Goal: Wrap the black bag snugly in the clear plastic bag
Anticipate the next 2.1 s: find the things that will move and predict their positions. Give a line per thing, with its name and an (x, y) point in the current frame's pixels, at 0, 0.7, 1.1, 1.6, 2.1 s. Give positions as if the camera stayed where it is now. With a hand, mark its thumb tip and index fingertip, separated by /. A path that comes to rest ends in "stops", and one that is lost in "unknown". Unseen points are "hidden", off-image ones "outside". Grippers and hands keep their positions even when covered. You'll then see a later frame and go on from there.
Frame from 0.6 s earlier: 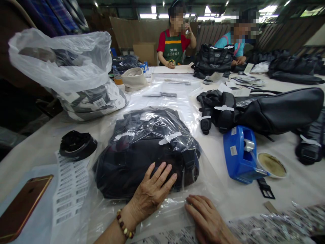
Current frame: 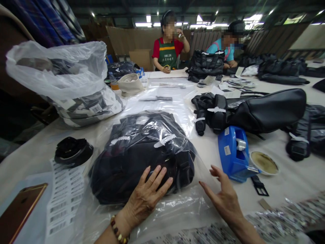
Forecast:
left hand: (159, 188)/(172, 180) (160, 188)/(172, 180) (160, 189)/(172, 181) (162, 194)/(170, 183) (160, 195)/(163, 199)
right hand: (205, 182)/(212, 171) (215, 191)/(219, 180) (198, 204)/(186, 195) (186, 189)/(184, 192) (187, 189)/(186, 193)

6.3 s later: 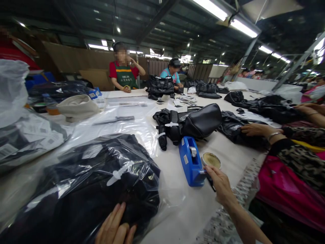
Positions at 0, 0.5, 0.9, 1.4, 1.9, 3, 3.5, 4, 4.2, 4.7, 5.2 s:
black bag in clear plastic bag: hidden hidden hidden (86, 212) (87, 209) (90, 205) (89, 205) (88, 206) (89, 205) (89, 205) (94, 201)
right hand: (207, 166)/(203, 169) (209, 173)/(207, 175) (207, 185)/(204, 187) (207, 184)/(209, 186) (173, 236)/(177, 242) (147, 220)/(148, 234) (148, 230)/(149, 243) (139, 215)/(148, 219) (133, 216)/(148, 215) (142, 201)/(157, 194) (141, 239)/(132, 226)

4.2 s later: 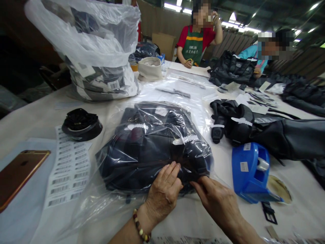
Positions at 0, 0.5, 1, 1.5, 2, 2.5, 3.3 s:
black bag in clear plastic bag: (156, 149) (154, 149) (157, 148) (164, 151) (164, 152) (164, 152) (160, 154)
left hand: (179, 183)/(181, 181) (179, 183)/(180, 182) (173, 187)/(180, 182) (110, 208)/(120, 202) (98, 216)/(101, 230) (107, 207)/(98, 218) (107, 190)/(100, 199)
right hand: (195, 181)/(201, 189) (202, 175)/(213, 177) (185, 198)/(180, 184) (182, 198)/(181, 184) (182, 200)/(182, 185) (182, 200)/(182, 185) (183, 201)/(185, 186)

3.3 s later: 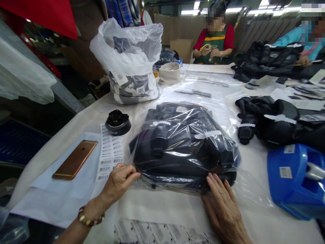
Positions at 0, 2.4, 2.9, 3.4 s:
black bag in clear plastic bag: (183, 147) (182, 153) (169, 149) (170, 151)

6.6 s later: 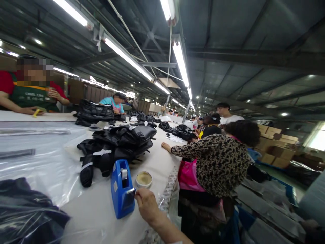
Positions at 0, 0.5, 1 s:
right hand: (138, 197)/(135, 199) (119, 235)/(122, 236) outside

